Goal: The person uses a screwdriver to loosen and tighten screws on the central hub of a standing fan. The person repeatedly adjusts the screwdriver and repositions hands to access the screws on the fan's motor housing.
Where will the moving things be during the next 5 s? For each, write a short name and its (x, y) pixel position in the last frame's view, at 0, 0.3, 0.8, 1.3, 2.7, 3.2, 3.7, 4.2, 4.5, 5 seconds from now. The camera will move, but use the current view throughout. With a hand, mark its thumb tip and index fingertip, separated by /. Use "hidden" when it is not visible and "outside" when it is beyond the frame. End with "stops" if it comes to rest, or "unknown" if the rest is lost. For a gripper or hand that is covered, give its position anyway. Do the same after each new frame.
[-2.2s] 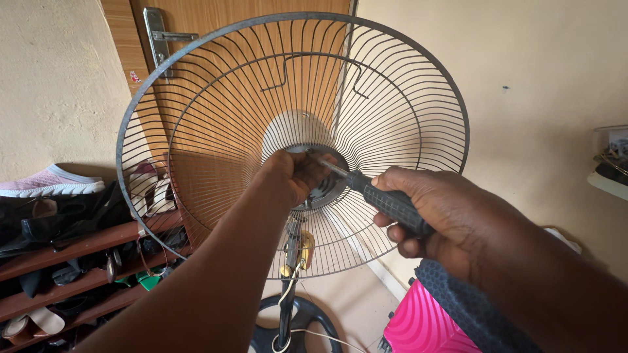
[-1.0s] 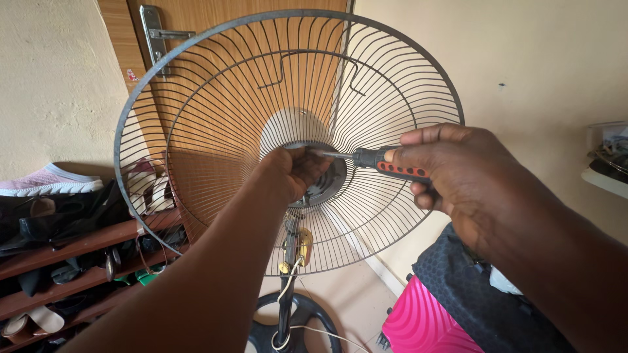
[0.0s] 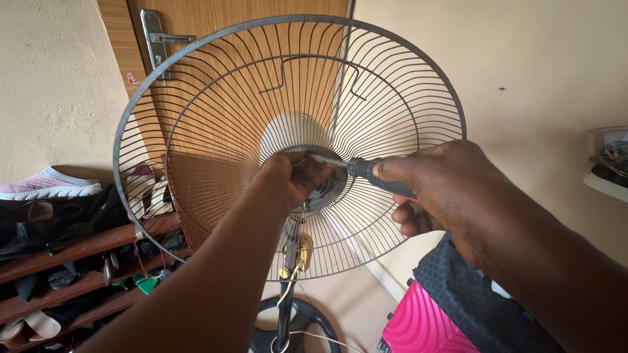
black and red screwdriver: (369, 171) (367, 169) (364, 193) (364, 209) (365, 202) (360, 202) (364, 209) (363, 200) (358, 209) (355, 210)
left hand: (298, 151)/(313, 158) (300, 152)/(313, 158) (297, 155)/(310, 155) (295, 158)/(314, 159) (294, 159)/(316, 156) (331, 163)/(335, 170) (323, 163)/(328, 168) (327, 163)/(332, 162) (319, 167)/(329, 166) (320, 169)/(335, 172)
right hand: (383, 170)/(391, 193) (375, 173)/(382, 180) (374, 194)/(385, 211) (372, 203)/(371, 222) (361, 195)/(369, 210) (360, 210)/(360, 216) (389, 198)/(357, 220) (366, 197)/(367, 215) (379, 182)/(365, 213) (357, 204)/(362, 219)

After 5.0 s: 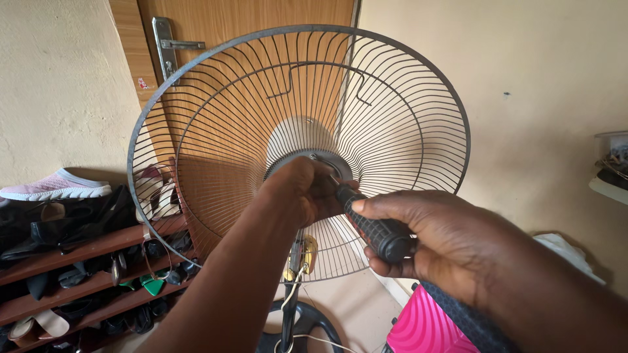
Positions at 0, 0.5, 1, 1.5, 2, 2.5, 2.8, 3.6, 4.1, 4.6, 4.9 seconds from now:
black and red screwdriver: (360, 213) (353, 216) (358, 211) (353, 219) (358, 218) (358, 211) (363, 206) (356, 213) (356, 219) (355, 226) (352, 225)
left hand: (325, 172)/(339, 175) (322, 169)/(335, 173) (328, 171)/(345, 178) (330, 170)/(337, 171) (333, 167)/(338, 171) (331, 168)/(340, 171) (330, 168)/(343, 171) (328, 170)/(341, 173) (326, 175)/(339, 180) (341, 180)/(342, 188) (337, 177)/(339, 178)
right hand: (362, 207)/(367, 222) (375, 185)/(361, 217) (358, 200)/(361, 218) (373, 190)/(358, 217) (347, 206)/(358, 226) (377, 188)/(350, 211) (367, 192)/(368, 204) (360, 199)/(355, 210) (372, 181)/(357, 211) (347, 209)/(353, 232) (365, 190)/(362, 231)

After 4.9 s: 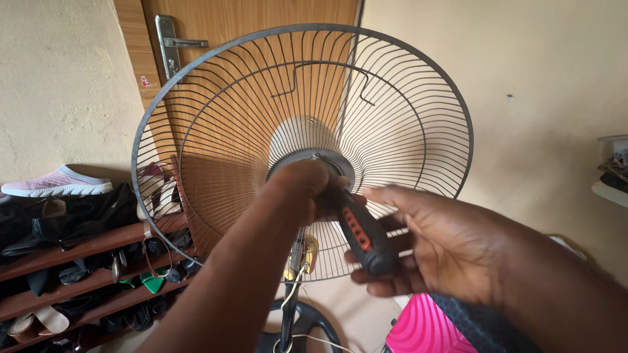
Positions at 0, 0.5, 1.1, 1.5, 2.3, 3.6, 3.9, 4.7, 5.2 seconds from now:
black and red screwdriver: (357, 226) (362, 227) (367, 217) (362, 219) (349, 233) stops
left hand: (341, 177)/(343, 178) (347, 178)/(347, 193) (345, 174)/(351, 181) (343, 173)/(344, 178) (339, 184)/(341, 184) (342, 183)/(345, 195) (343, 183)/(344, 188) (330, 181)/(337, 183) (313, 161)/(319, 178)
right hand: (371, 190)/(366, 231) (361, 210)/(364, 235) (368, 200)/(359, 223) (370, 192)/(363, 231) (365, 209)/(351, 238) (353, 230)/(363, 249) (355, 217)/(351, 238) (358, 219)/(344, 247) (354, 224)/(356, 249)

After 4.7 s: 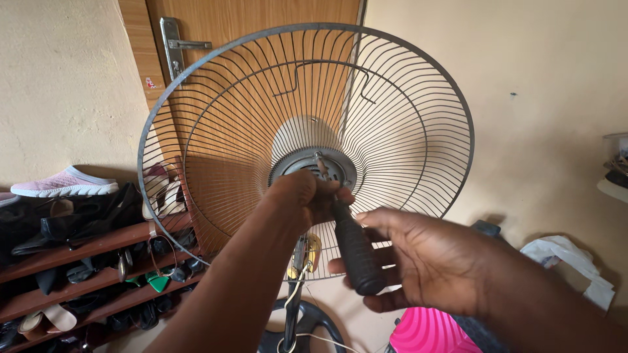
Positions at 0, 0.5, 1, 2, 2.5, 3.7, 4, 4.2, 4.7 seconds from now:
black and red screwdriver: (351, 235) (352, 235) (354, 233) (374, 224) (381, 216) (373, 225) (377, 212) (377, 216) (375, 220)
left hand: (331, 181)/(338, 182) (314, 161)/(320, 178) (310, 157)/(321, 162) (300, 158)/(319, 161) (295, 157)/(317, 164) stops
right hand: (358, 218)/(345, 245) (354, 222)/(357, 247) (353, 221)/(346, 240) (383, 215)/(373, 226) (388, 193)/(369, 215) (369, 214)/(365, 222) (377, 187)/(364, 211) (380, 197)/(374, 213) (367, 207)/(367, 224)

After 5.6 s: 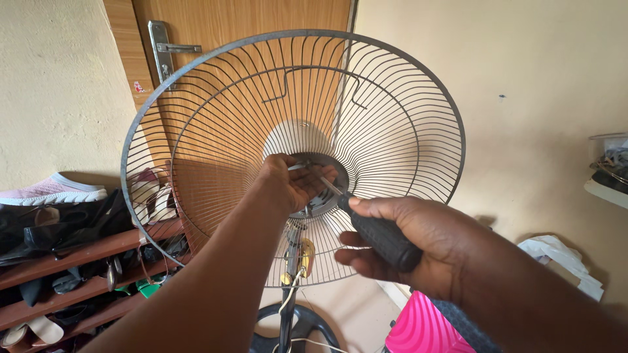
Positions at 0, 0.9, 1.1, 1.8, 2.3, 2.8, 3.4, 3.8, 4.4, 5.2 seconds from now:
black and red screwdriver: (365, 220) (365, 226) (369, 222) (363, 223) (366, 217) (372, 209) (368, 203) (361, 204) (358, 206) (233, 176)
left hand: (290, 162)/(318, 170) (300, 160)/(314, 167) (303, 162)/(315, 166) (303, 163)/(318, 168) (287, 163)/(316, 166) (284, 165)/(311, 169) (304, 161)/(313, 165) (297, 166)/(318, 166) (278, 179)/(287, 180) (203, 182)/(208, 176)
right hand: (362, 205)/(356, 215) (357, 209)/(364, 224) (368, 202)/(370, 216) (358, 205)/(358, 222) (361, 205)/(363, 215) (368, 204)/(372, 217) (363, 226)/(366, 194) (367, 222)/(374, 211) (346, 198)/(355, 216) (203, 187)/(210, 186)

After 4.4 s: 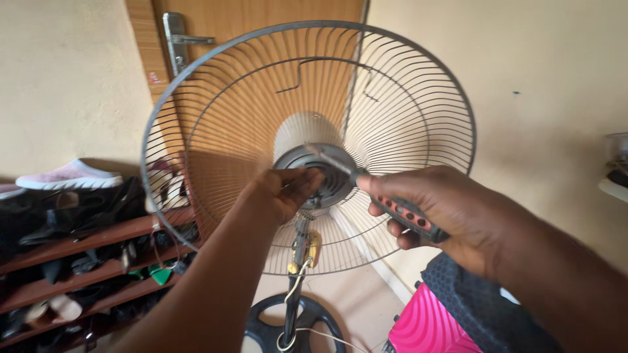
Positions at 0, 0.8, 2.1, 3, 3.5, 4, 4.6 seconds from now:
black and red screwdriver: (381, 195) (255, 163) (225, 175) (202, 255) (188, 264) (169, 265) (174, 308)
left hand: (297, 168)/(306, 170) (225, 167)/(229, 162) (199, 210)/(208, 200) (170, 290)/(175, 291) (164, 295)/(174, 294) (149, 288)/(151, 288) (163, 340)/(165, 337)
right hand: (369, 187)/(376, 206) (226, 172)/(232, 171) (212, 201)/(218, 190) (187, 284)/(194, 268) (172, 296)/(175, 278) (151, 300)/(158, 282) (155, 347)/(163, 330)

